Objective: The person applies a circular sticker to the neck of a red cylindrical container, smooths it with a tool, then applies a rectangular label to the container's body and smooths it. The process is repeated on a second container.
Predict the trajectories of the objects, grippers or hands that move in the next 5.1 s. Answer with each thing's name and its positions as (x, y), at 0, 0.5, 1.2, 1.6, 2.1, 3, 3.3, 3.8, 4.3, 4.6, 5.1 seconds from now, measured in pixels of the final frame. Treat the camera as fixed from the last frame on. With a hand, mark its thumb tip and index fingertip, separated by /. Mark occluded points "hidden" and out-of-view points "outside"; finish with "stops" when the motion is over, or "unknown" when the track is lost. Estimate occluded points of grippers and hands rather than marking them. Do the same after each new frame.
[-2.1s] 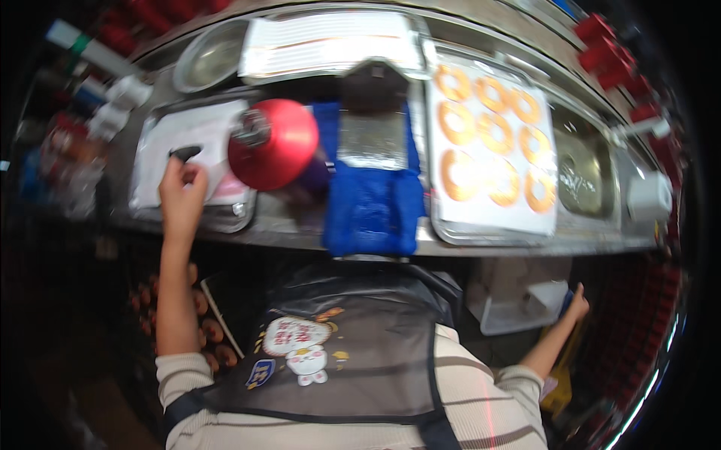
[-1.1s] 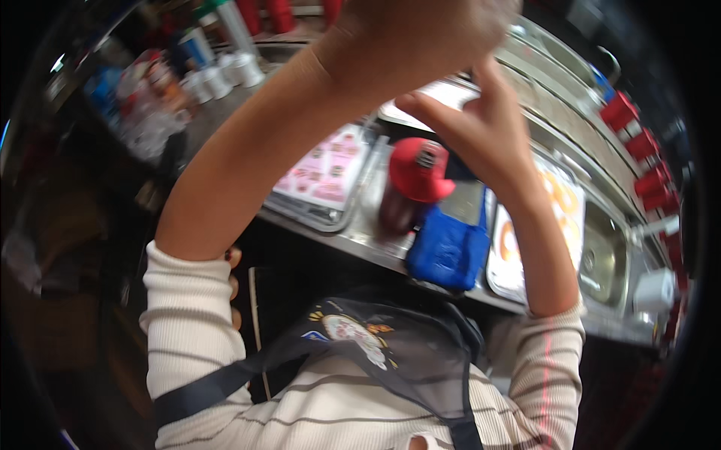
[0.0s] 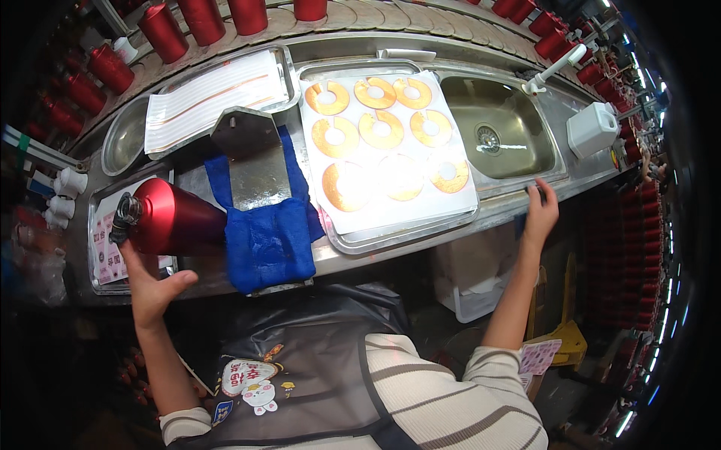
red cylindrical bottle: (171, 219) (171, 219) (171, 219) (171, 219) (171, 219) (164, 216) (161, 218) (155, 220) (155, 220) (155, 220) (168, 220)
gold ring sticker: (412, 93) (435, 93) (222, 219) (145, 312) (144, 224) (136, 223) (139, 224) (130, 225) (141, 225) (154, 217) (163, 219)
dark blue scraper: (516, 209) (470, 122) (354, 274) (302, 255) (239, 228) (217, 269) (219, 270) (216, 270) (220, 264) (232, 249) (226, 250)
left hand: (187, 275)/(137, 214) (218, 251)/(157, 213) (179, 284)/(146, 249) (164, 292)/(154, 260) (142, 232)/(123, 208) (161, 239)/(147, 191) (159, 237)/(145, 192) (162, 267)/(158, 222) (185, 270)/(176, 239) (204, 253)/(182, 241) (196, 267)/(163, 189)
right hand: (529, 187)/(533, 178) (453, 102)/(459, 101) (315, 205)/(316, 175) (224, 296)/(204, 247) (192, 188)/(197, 127) (184, 213)/(190, 141) (185, 212)/(190, 142) (184, 212)/(187, 141) (180, 206)/(181, 139) (175, 196)/(167, 146) (180, 212)/(167, 138)

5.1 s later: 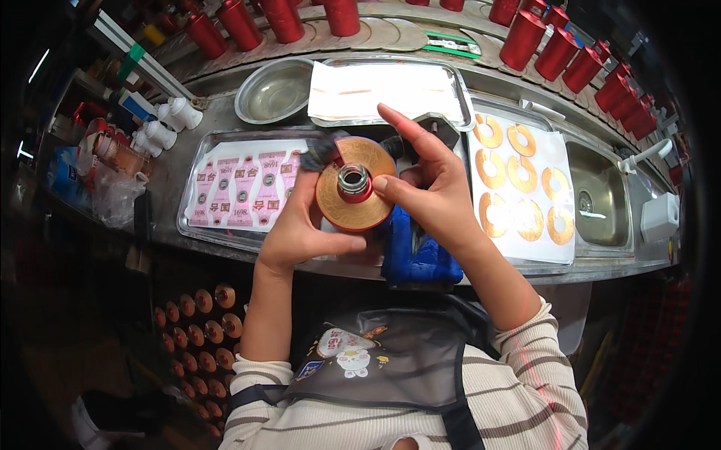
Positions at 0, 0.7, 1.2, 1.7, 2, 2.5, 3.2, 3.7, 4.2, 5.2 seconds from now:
red cylindrical bottle: (355, 189) (344, 201) (342, 200) (343, 196) (342, 196) (344, 194) (344, 195) (355, 198) (368, 186) (372, 192)
gold ring sticker: (355, 187) (345, 203) (344, 203) (345, 200) (344, 200) (345, 197) (348, 197) (361, 197) (374, 183) (384, 184)
dark blue scraper: (415, 236) (408, 251) (403, 261) (408, 262) (408, 262) (431, 191) (421, 156) (390, 218) (389, 205) (397, 212)
left hand: (370, 243)/(345, 159) (366, 252)/(339, 166) (325, 210)/(340, 165) (341, 222)/(341, 163) (341, 222)/(341, 162) (345, 224)/(339, 157) (353, 237)/(345, 161) (378, 239)/(347, 167) (406, 221)/(349, 161) (405, 229)/(336, 160)
right hand: (378, 187)/(381, 114) (367, 201)/(383, 123) (365, 211)/(372, 168) (361, 223)/(370, 171) (362, 216)/(368, 172) (439, 154)/(424, 156) (406, 166)/(412, 145) (396, 245)/(367, 218) (398, 226)/(376, 211) (386, 217)/(378, 198)

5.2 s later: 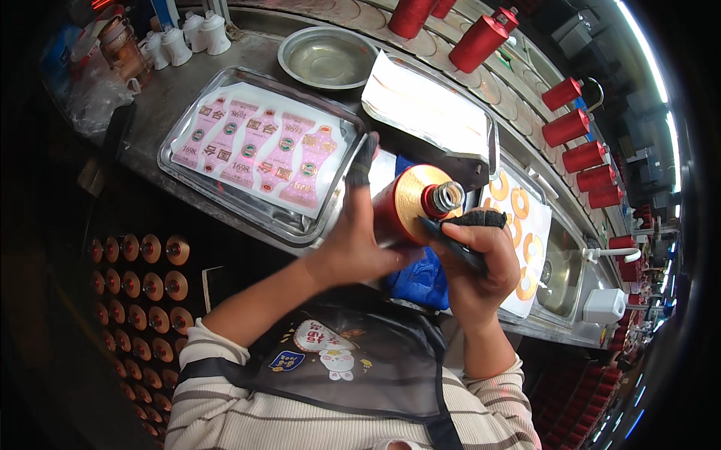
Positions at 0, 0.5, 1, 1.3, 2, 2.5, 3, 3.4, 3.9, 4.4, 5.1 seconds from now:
red cylindrical bottle: (415, 207) (422, 203) (422, 199) (418, 195) (401, 203) (412, 216) (420, 211) (416, 221) (411, 216) (408, 207) (399, 187)
gold ring sticker: (426, 204) (429, 198) (426, 195) (422, 193) (402, 201) (413, 216) (423, 207) (419, 221) (415, 216) (411, 202) (402, 179)
dark blue scraper: (453, 243) (454, 237) (439, 239) (428, 240) (473, 205) (474, 219) (473, 233) (455, 168) (457, 159) (458, 225) (441, 269)
left hand: (426, 251)/(389, 161) (430, 251)/(404, 162) (437, 236)/(401, 166) (415, 234)/(403, 165) (403, 244)/(395, 171) (405, 263)/(412, 188) (428, 255)/(408, 172) (410, 267)/(421, 180) (403, 267)/(417, 175) (421, 249)/(407, 171) (414, 229)/(388, 167)
right hand: (434, 241)/(447, 227) (435, 238)/(449, 224) (433, 250)/(436, 223) (416, 253)/(417, 226) (457, 196)/(468, 187) (462, 209)/(470, 199) (459, 225)/(469, 215) (436, 169)/(443, 155) (437, 161)/(446, 150) (453, 232)/(455, 219) (428, 284)/(443, 257)

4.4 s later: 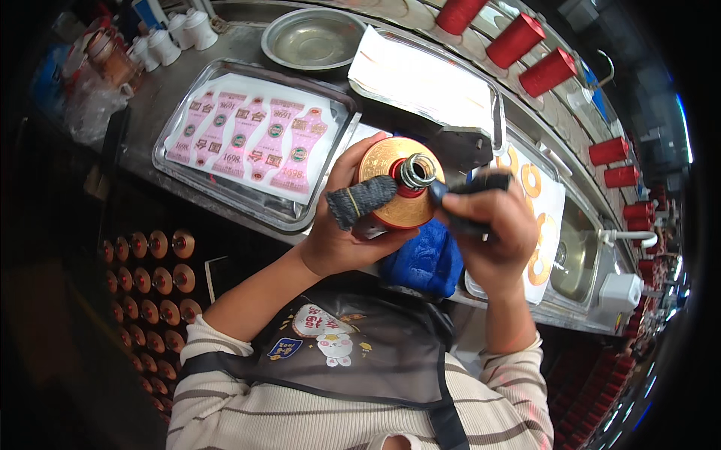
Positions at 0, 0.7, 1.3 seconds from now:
red cylindrical bottle: (398, 188) (391, 166) (447, 232)
gold ring sticker: (401, 182) (393, 158) hidden
dark blue scraper: (453, 206) (433, 257) hidden
left hand: (416, 234)/(393, 149) (409, 212)/(378, 146) (477, 214)/(439, 177)
right hand: (449, 214)/(448, 200) (421, 273)/(433, 244) (427, 320)/(474, 231)

